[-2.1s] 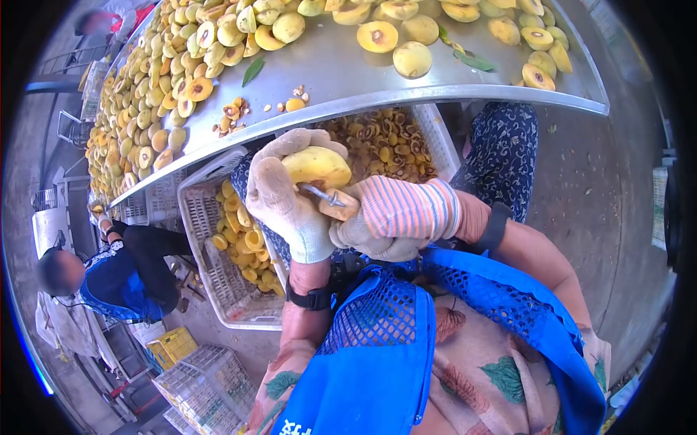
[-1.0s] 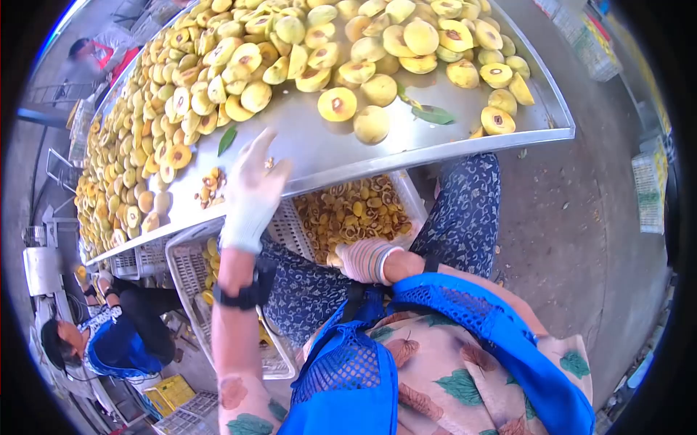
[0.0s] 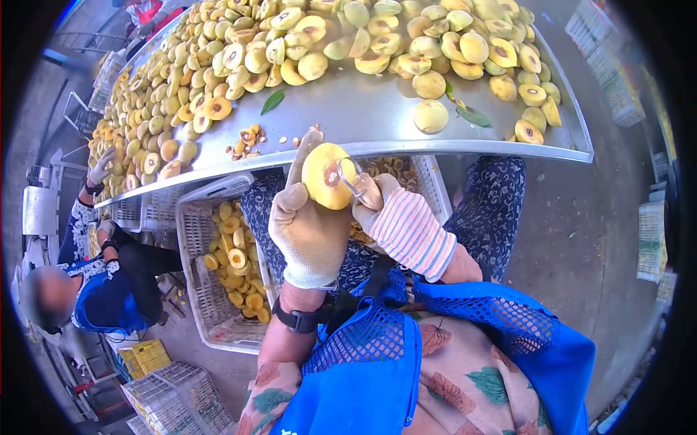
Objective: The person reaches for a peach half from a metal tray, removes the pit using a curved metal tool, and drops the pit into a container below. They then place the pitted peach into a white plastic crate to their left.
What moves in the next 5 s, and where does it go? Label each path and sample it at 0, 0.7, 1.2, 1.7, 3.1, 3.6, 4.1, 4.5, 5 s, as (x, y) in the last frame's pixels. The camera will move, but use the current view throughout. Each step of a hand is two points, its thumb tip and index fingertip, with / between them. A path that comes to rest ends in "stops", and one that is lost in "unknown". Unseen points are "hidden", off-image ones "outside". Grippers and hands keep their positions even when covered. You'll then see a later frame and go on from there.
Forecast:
curved metal pitting tool with wooden handle: (363, 186) (350, 204) (348, 221) (360, 239) (363, 233) (410, 214) (364, 205) (334, 210) (343, 205)
yellow peach half: (329, 175) (331, 183) (339, 197) (362, 213) hidden hidden hidden hidden hidden
yellow peach half: (430, 115) (430, 115) (430, 115) (430, 115) (430, 115) (408, 109) (309, 184) (304, 204) (319, 190)
left hand: (290, 177)/(316, 137) (285, 171)/(320, 150) (279, 183)/(332, 157) (328, 192)/(351, 187) (295, 171)/(276, 154) (408, 102)/(413, 92) (265, 177)/(308, 148) (256, 188)/(292, 167) (276, 163)/(319, 153)
right hand: (360, 214)/(364, 201) (355, 225)/(357, 211) (349, 253)/(349, 242) (368, 270)/(368, 257) (373, 237)/(378, 238) (405, 233)/(409, 214) (354, 225)/(377, 210) (341, 222)/(351, 199) (355, 222)/(361, 206)

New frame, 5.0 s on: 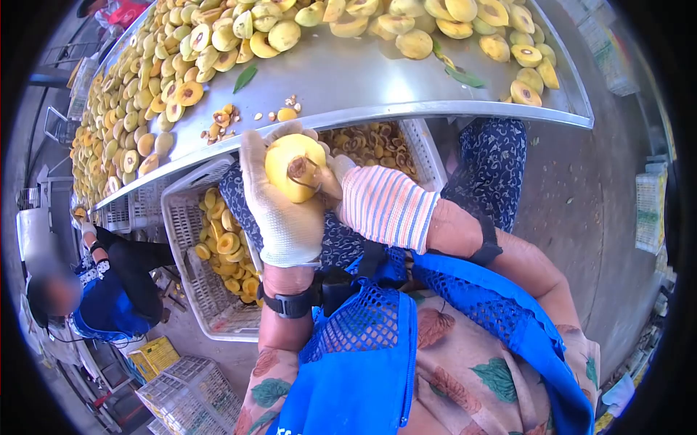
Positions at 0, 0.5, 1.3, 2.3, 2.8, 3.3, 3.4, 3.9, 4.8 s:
curved metal pitting tool with wooden handle: (325, 181) (335, 183) (353, 173) (347, 168) (376, 159) (347, 150) (349, 154) (348, 182) (358, 170)
yellow peach half: (295, 167) (320, 163) (349, 149) (334, 144) (398, 136) (414, 164) (375, 151) (329, 170) (335, 158)
left hand: (243, 143)/(290, 126) (253, 133)/(318, 119) (308, 128)/(350, 108) (289, 122)/(330, 102) (374, 121)/(382, 97) (384, 151)/(404, 98) (361, 129)/(378, 88) (284, 144)/(328, 124) (267, 146)/(316, 115)
right hand: (340, 198)/(345, 180) (348, 206)/(349, 192) (381, 192)/(377, 173) (359, 192)/(356, 173) (375, 196)/(376, 187) (358, 188)/(363, 174) (357, 189)/(359, 173) (360, 204)/(369, 191) (369, 186)/(371, 165)

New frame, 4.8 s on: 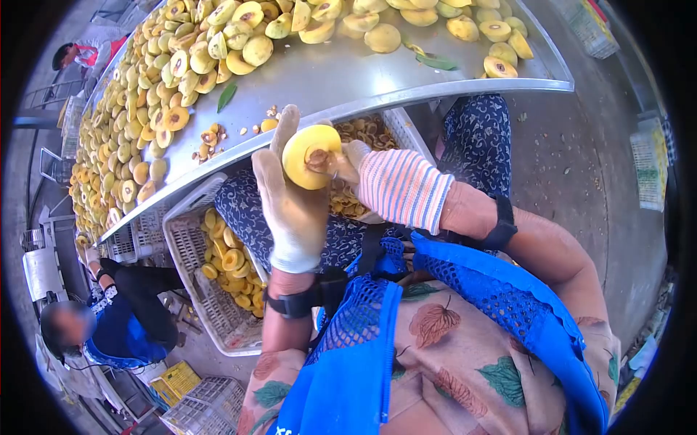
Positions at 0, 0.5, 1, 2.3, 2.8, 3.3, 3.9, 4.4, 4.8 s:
curved metal pitting tool with wooden handle: (341, 166) (338, 160) (328, 169) (330, 188) (338, 201) (373, 152) (463, 37) (412, 77) (347, 163)
yellow peach half: (313, 157) (319, 145) (318, 145) (313, 164) (321, 175) (202, 214) hidden hidden hidden
yellow peach half: (500, 69) (500, 69) (500, 69) (500, 69) (500, 69) (500, 69) (465, 66) (304, 123) (294, 161)
left hand: (245, 154)/(290, 119) (270, 121)/(320, 108) (298, 119)/(318, 108) (292, 156)/(311, 129) (286, 156)/(325, 145) (202, 207)/(195, 200) (345, 76)/(348, 64) (258, 135)/(293, 96) (242, 156)/(275, 123)
right hand: (353, 180)/(353, 160) (356, 172)/(361, 161) (349, 185)/(352, 183) (343, 207)/(332, 190) (357, 207)/(355, 195) (381, 160)/(383, 153) (463, 63)/(477, 64) (381, 107)/(389, 86) (347, 182)/(364, 160)

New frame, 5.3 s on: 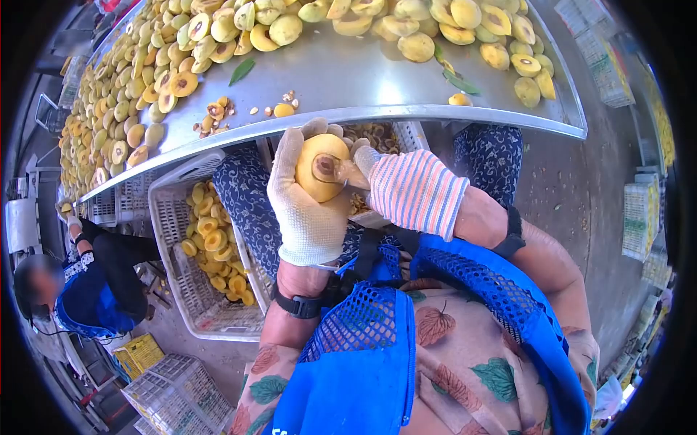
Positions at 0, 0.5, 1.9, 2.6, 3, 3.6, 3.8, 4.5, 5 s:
curved metal pitting tool with wooden handle: (350, 174) (349, 171) (347, 172) (349, 174) (350, 184) (354, 191) (356, 186) (380, 149) (338, 174)
yellow peach half: (322, 166) (331, 156) (350, 148) (354, 148) (352, 158) (357, 157) (354, 151) (316, 149) (317, 170)
left hand: (286, 135)/(320, 125) (289, 120)/(334, 110) (298, 136)/(325, 102) (340, 127)/(352, 104) (307, 126)/(354, 126) (310, 131)/(356, 126) (303, 119)/(361, 118) (271, 127)/(317, 121) (304, 165)/(308, 134)
right hand: (361, 176)/(374, 165) (353, 176)/(364, 166) (361, 188)/(364, 183) (362, 174)/(361, 170) (372, 190)/(373, 178) (354, 209)/(355, 196) (359, 200)/(359, 183) (355, 164)/(366, 127) (329, 210)/(327, 166)

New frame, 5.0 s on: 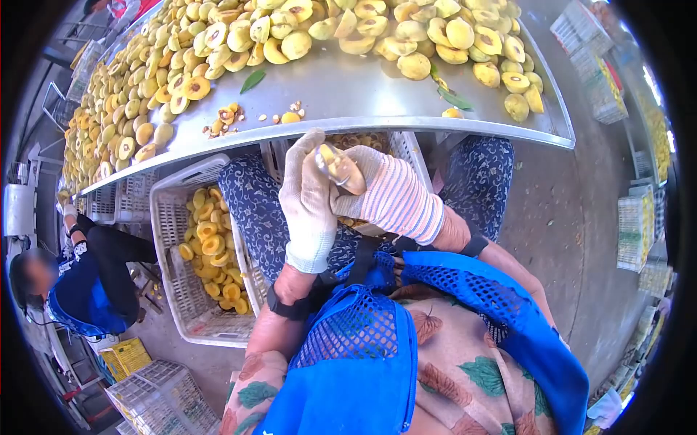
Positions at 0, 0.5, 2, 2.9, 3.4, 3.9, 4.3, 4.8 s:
curved metal pitting tool with wooden handle: (341, 170) (388, 116) (404, 46) (372, 162) (370, 179) (375, 198) (359, 209) (353, 189)
yellow peach half: (323, 163) (349, 192) hidden hidden hidden hidden hidden hidden
yellow peach half: hidden hidden (370, 85) (352, 140) (358, 140) (319, 160) (326, 176) (250, 200)
left hand: (314, 156)/(316, 134) (331, 162)/(357, 160) (369, 91)/(365, 76) (307, 128)/(334, 102) (322, 121)/(340, 111) (337, 147)/(330, 136) (332, 158)/(336, 148) (207, 199)/(246, 173)
right hand: (332, 201)/(332, 163) (386, 145)/(373, 155) (382, 68)/(385, 66) (368, 183)/(385, 168) (373, 207)/(374, 194) (352, 224)/(354, 215) (350, 238)/(347, 240) (356, 201)/(369, 197)

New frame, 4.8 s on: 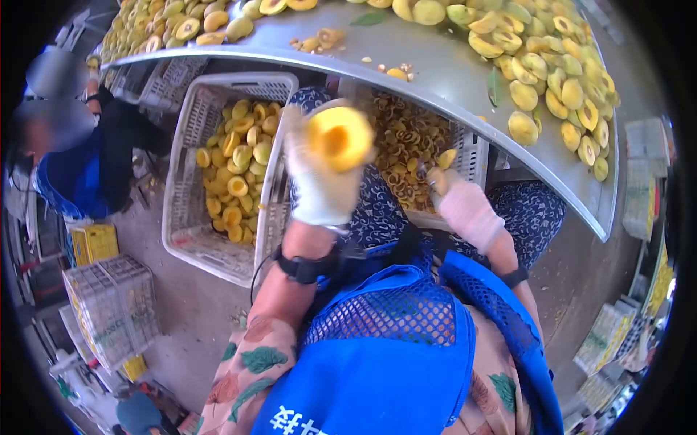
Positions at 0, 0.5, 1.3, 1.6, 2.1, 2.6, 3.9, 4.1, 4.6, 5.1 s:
curved metal pitting tool with wooden handle: (433, 177) (456, 177) (500, 177) (452, 160) (445, 173) (444, 197) (574, 62) (542, 48) (601, 80) (543, 126)
yellow peach half: (523, 127) (523, 127) (485, 121) (450, 133) (463, 146) (492, 174) hidden hidden hidden hidden
left hand: (289, 113)/(345, 107) (299, 121)/(285, 102) (488, 96)/(492, 94) (427, 109)/(454, 88) (449, 103)/(462, 111) (505, 147)/(485, 140) outside outside (435, 5)/outside (469, 7)/outside
right hand: (433, 191)/(443, 192) (428, 223)/(421, 221) (487, 196)/(486, 185) (442, 176)/(461, 169) (444, 200)/(455, 183) (442, 212)/(438, 208) (568, 75)/(569, 69) (544, 54)/(540, 47) (586, 87)/(593, 75) (537, 127)/(544, 119)

